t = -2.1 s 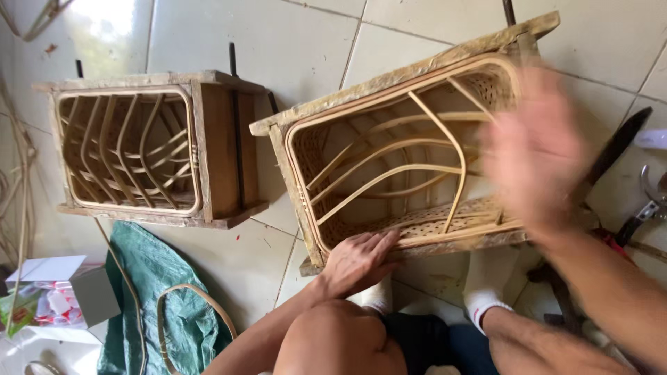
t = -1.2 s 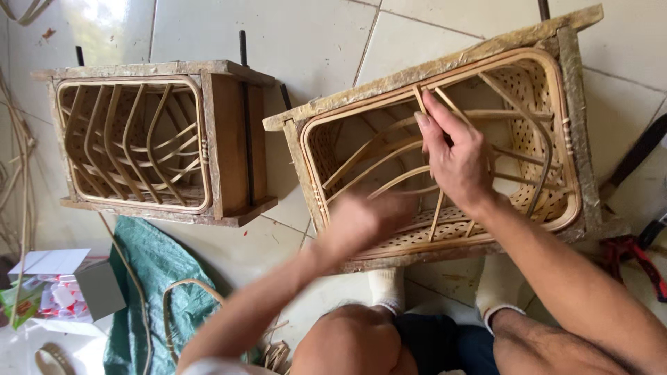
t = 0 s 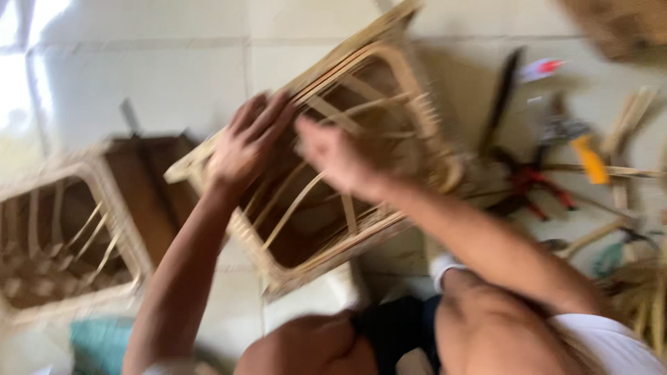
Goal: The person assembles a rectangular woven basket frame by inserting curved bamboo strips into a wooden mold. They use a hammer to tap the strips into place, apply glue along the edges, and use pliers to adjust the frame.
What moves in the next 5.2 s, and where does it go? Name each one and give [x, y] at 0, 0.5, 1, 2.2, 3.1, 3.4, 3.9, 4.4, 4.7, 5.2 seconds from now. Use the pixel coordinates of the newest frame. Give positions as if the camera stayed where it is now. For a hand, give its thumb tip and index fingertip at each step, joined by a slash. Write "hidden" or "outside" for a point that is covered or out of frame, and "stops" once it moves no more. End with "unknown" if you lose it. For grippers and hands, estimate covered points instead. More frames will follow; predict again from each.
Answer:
wooden mold with woven basket: [323, 161] [330, 144] [339, 145] [326, 137] [333, 140] [325, 154] [327, 148] [333, 146] [332, 148] [339, 153]
curved bamboo strip: hidden [629, 115] [576, 165] [305, 196] [295, 184] stops
hammer with wooden handle: hidden [526, 236] [526, 236] [526, 236] [526, 236] [515, 233] [557, 237] [473, 231] [484, 221] [392, 281]
left hand: [280, 136]/[291, 103] [330, 263]/[311, 229] [328, 263]/[312, 235] [215, 147]/[224, 118] [312, 268]/[313, 246] [312, 271]/[324, 246] [334, 311]/[322, 245] [328, 286]/[328, 248] [303, 278]/[316, 254] [303, 279]/[313, 255]
right hand: [305, 147]/[300, 124] [622, 106]/[641, 113] [537, 86]/[534, 73] [254, 154]/[245, 130] [522, 208]/[535, 194] [500, 243]/[522, 226] [501, 257]/[500, 218] [478, 250]/[454, 218] [486, 239]/[460, 204] [406, 282]/[374, 252]

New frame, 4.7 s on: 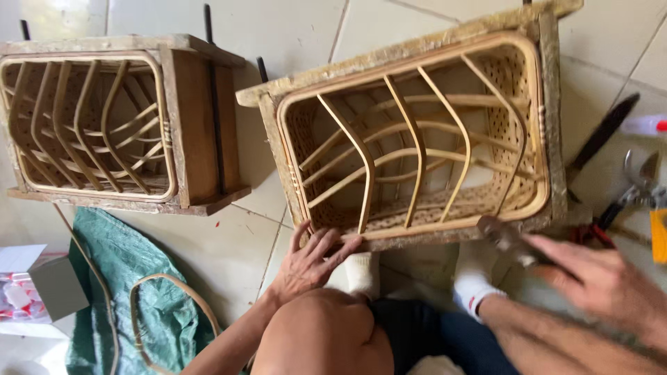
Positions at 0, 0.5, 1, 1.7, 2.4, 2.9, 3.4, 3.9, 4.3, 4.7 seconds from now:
wooden mold with woven basket: [412, 138] [412, 146] [408, 147] [410, 145] [409, 140] [413, 135] [406, 138] [395, 146] [396, 145] [371, 136]
hammer with wooden handle: [542, 262] [427, 290] [419, 274] [506, 268] [547, 273] [618, 251] [585, 83] [374, 50] [296, 103] [239, 198]
left hand: [331, 255]/[358, 236] [330, 256]/[354, 236] [334, 263]/[348, 240] [314, 231]/[298, 206] [310, 223]/[299, 200] [307, 221]/[302, 197] [301, 214]/[297, 198] [299, 218]/[290, 202] [265, 206]/[288, 196] [233, 193]/[267, 177]
right hand: [536, 280]/[524, 237] [444, 295]/[424, 254] [439, 285]/[420, 252] [525, 280]/[513, 245] [550, 280]/[543, 252] [595, 254]/[603, 228] [566, 106]/[562, 90] [402, 69]/[389, 43] [343, 119]/[332, 92] [295, 203]/[267, 167]

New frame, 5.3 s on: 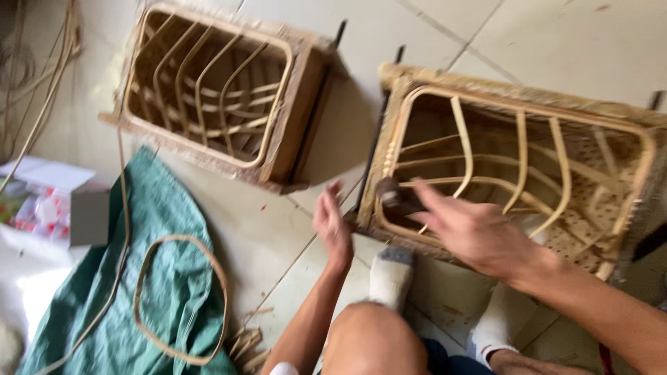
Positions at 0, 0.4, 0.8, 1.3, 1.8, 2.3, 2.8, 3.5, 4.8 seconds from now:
wooden mold with woven basket: [516, 179] [519, 179] [534, 127] [527, 151] [516, 136] [506, 138] [502, 136] [498, 134] [489, 138]
hammer with wooden handle: [417, 204] outside outside [640, 265] outside [642, 203] [623, 314] [469, 270] [424, 142]
left hand: [327, 197]/[339, 191] [391, 222]/[395, 227] [404, 109]/[395, 104] [408, 196]/[399, 171] [401, 199]/[392, 174] [405, 199]/[396, 174] [402, 203]/[392, 177] [379, 202]/[383, 188] [418, 217]/[378, 177]
right hand: [431, 221]/[423, 182] outside outside [624, 249]/[614, 241] [663, 38]/[641, 47] [631, 198]/[619, 191] [593, 309]/[592, 301] [467, 286]/[457, 244] [421, 154]/[414, 126]

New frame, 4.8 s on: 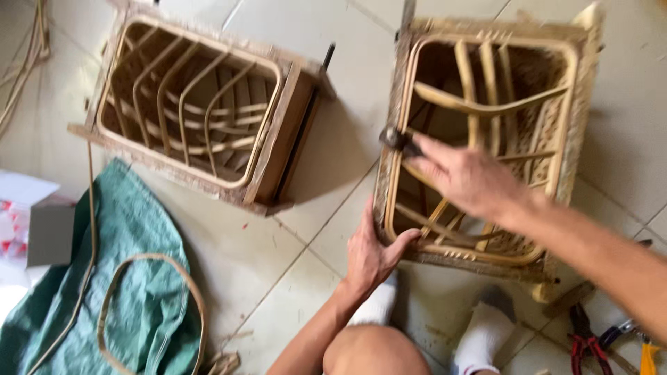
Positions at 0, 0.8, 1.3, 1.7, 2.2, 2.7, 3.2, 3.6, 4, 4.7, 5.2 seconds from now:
wooden mold with woven basket: [482, 148] [467, 173] [471, 162] [457, 166] [465, 156] [462, 159] [469, 164] [445, 164] [444, 162] [467, 180] [472, 174]
hammer with wooden handle: [419, 152] [520, 66] [437, 112] [608, 345] [528, 317] [623, 289] [573, 258] [562, 289] stops
red-handled pliers: [586, 342] [586, 342] [586, 342] [586, 342] [586, 342] [586, 342] [586, 342] [596, 326] [583, 330] [570, 174] [460, 102]
left hand: [414, 229]/[371, 188] [387, 235]/[363, 200] [390, 230]/[369, 199] [394, 286]/[421, 269] [395, 274]/[432, 266] [410, 282]/[425, 256] [371, 159]/[363, 144] [386, 114]/[374, 107] [388, 111]/[375, 102] [402, 102]/[394, 90] [402, 96]/[393, 81]
right hand: [418, 164]/[408, 136] [513, 99]/[497, 76] [439, 131]/[427, 108] [584, 341]/[583, 298] [525, 335]/[522, 294] [591, 291]/[587, 286] [558, 255]/[571, 243] [602, 317]/[624, 311] [585, 356]/[624, 344] [591, 220]/[568, 197] [493, 120]/[472, 114]

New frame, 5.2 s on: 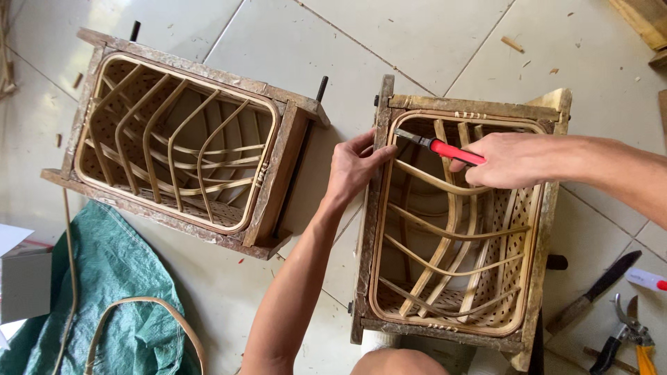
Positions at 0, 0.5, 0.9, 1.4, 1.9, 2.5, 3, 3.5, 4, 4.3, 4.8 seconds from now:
wooden mold with woven basket: [459, 221] [462, 222] [467, 222] [455, 226] [455, 227] [455, 231] [451, 225] [448, 221] [456, 239] [461, 236] [461, 232]
red-handled pliers: [446, 150] [441, 152] [443, 148] [436, 165] [501, 168] [593, 294] [584, 301] stops
small glue bottle with red cap: [646, 279] [646, 279] [646, 279] [646, 279] [646, 279] [646, 279] [646, 279] [652, 290] [655, 219] [534, 151] [486, 121]
left hand: [391, 151]/[381, 131] [394, 150]/[385, 131] [394, 152]/[386, 131] [398, 142]/[374, 111] [399, 143]/[376, 112] [379, 212]/[358, 181] [397, 342]/[421, 328] [397, 339]/[408, 312] [404, 356]/[406, 323] [387, 244]/[358, 205] [393, 220]/[362, 183]
right hand: [479, 182]/[458, 168] [469, 172]/[470, 179] [480, 176]/[474, 180] [439, 188]/[429, 185] [508, 187]/[492, 186] [578, 305]/[577, 325] [559, 321]/[577, 311] [637, 277]/[660, 280] [633, 233]/[664, 217] [530, 177]/[545, 139] [488, 142]/[494, 115]

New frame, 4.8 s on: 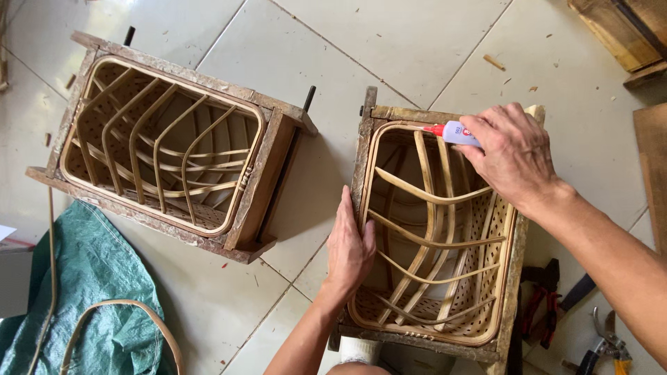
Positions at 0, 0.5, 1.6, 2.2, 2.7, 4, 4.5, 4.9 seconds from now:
small glue bottle with red cap: [456, 132] [451, 130] [490, 136] [527, 146] [537, 148] [524, 260] [521, 273] [518, 310]
left hand: [370, 222]/[342, 186] [367, 224]/[340, 187] [367, 222]/[339, 185] [368, 221]/[343, 183] [368, 224]/[341, 185] [369, 222]/[343, 181] [377, 224]/[348, 187] [384, 346]/[384, 309]
right hand: [459, 151]/[463, 126] [457, 141]/[462, 123] [497, 148]/[502, 128] [531, 156]/[539, 135] [546, 162]/[552, 141] [529, 264]/[520, 268] [525, 278]/[518, 280] [518, 312]/[512, 316]

